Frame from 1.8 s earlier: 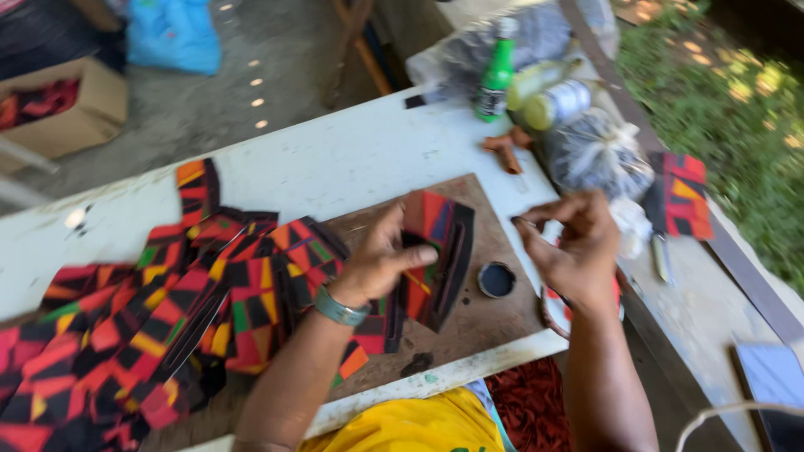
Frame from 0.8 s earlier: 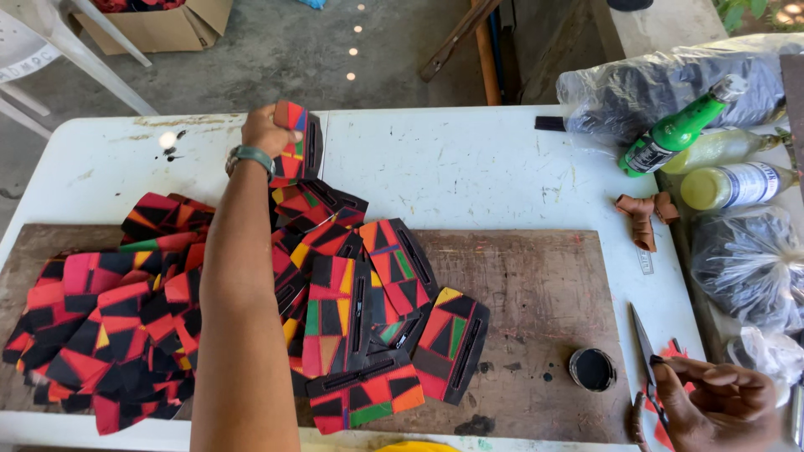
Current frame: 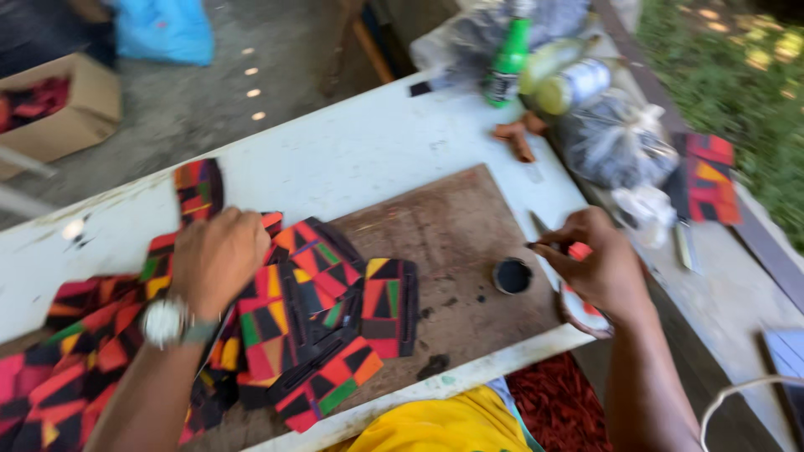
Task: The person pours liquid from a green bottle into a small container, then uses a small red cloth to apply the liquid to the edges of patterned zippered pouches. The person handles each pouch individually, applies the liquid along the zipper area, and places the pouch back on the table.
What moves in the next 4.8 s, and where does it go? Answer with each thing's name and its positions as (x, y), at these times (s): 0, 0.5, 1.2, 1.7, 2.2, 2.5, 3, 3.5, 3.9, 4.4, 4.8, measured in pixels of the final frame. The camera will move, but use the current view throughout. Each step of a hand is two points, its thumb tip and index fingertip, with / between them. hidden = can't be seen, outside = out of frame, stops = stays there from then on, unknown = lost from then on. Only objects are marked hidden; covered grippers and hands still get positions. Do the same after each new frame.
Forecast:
patterned pouch with yellow corner: (266, 227) (371, 278) (394, 267) (492, 246) (500, 257) (498, 256) (491, 250) (479, 201) (474, 195) (447, 215) (414, 215)
small black-tipped applicator: (531, 245) hidden hidden (556, 217) (553, 207) (550, 205) (532, 210) (518, 239) (519, 266) (518, 246) (519, 237)
left hand: (267, 239)/(254, 238) (381, 283)/(335, 254) (377, 247)/(379, 233) (495, 244)/(500, 214) (500, 251)/(513, 225) (498, 251)/(510, 224) (489, 246)/(501, 219) (478, 201)/(478, 180) (473, 195)/(472, 173) (447, 215)/(447, 196) (416, 222)/(408, 190)
right hand: (538, 253)/(563, 236) (510, 268)/(518, 252) (522, 270)/(531, 259) (566, 226)/(609, 212) (563, 212)/(612, 204) (557, 214)/(606, 205) (541, 216)/(589, 206) (523, 248)/(565, 241) (526, 276)/(569, 277) (525, 251)/(543, 236) (499, 270)/(509, 255)

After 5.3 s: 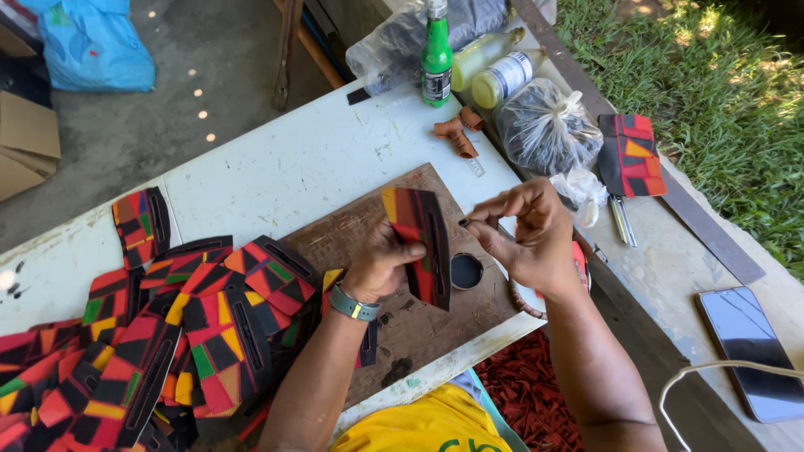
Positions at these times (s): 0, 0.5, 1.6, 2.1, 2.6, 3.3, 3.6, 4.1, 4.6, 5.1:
patterned pouch with yellow corner: (418, 246) (438, 257) (427, 206) (446, 245) (100, 173) (145, 220) (147, 212) stops
patterned pouch with orange corner: (271, 272) (271, 272) (271, 272) (271, 272) (271, 272) (271, 272) (271, 272) (284, 239) (384, 234) (441, 235)
small black-tipped applicator: (464, 222) (470, 200) (468, 272) (478, 210) (495, 239) (482, 250) (456, 253) (471, 247) (487, 239) (479, 245)
left hand: (421, 250)/(422, 220) (438, 259)/(444, 227) (428, 208)/(424, 183) (445, 246)/(449, 211) (113, 171)/(83, 151) (148, 220)/(107, 203) (231, 231)/(195, 225) (271, 227)/(263, 213) (381, 218)/(371, 173) (442, 214)/(448, 192)
right hand: (477, 230)/(508, 213) (480, 205)/(522, 191) (477, 278)/(517, 277) (484, 216)/(525, 205) (506, 242)/(531, 230) (494, 254)/(514, 242) (466, 253)/(479, 236) (470, 261)/(473, 248) (492, 245)/(508, 231) (487, 254)/(535, 243)

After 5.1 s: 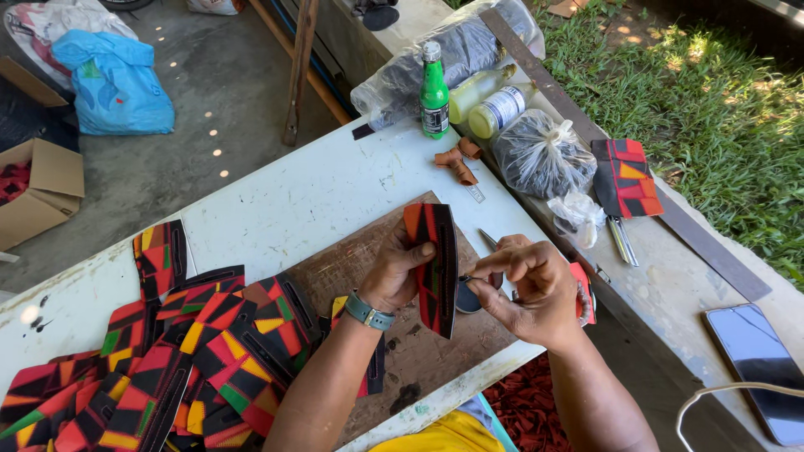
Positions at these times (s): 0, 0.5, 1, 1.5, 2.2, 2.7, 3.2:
patterned pouch with orange corner: (432, 267) (438, 290) (434, 277) (430, 249) (412, 235) (371, 236) (400, 243)
small black-tipped applicator: (465, 277) (465, 235) (460, 248) (456, 262) (443, 300) (444, 288) (446, 277)
left hand: (431, 246)/(437, 224) (439, 268)/(449, 239) (433, 254)/(442, 230) (426, 230)/(429, 209) (407, 219)/(404, 197) (367, 228)/(357, 202) (397, 238)/(390, 219)
right hand: (474, 286)/(517, 274) (476, 243)/(516, 232) (467, 259)/(503, 246) (461, 267)/(495, 264) (456, 298)/(481, 290) (445, 280)/(449, 274) (457, 281)/(487, 269)

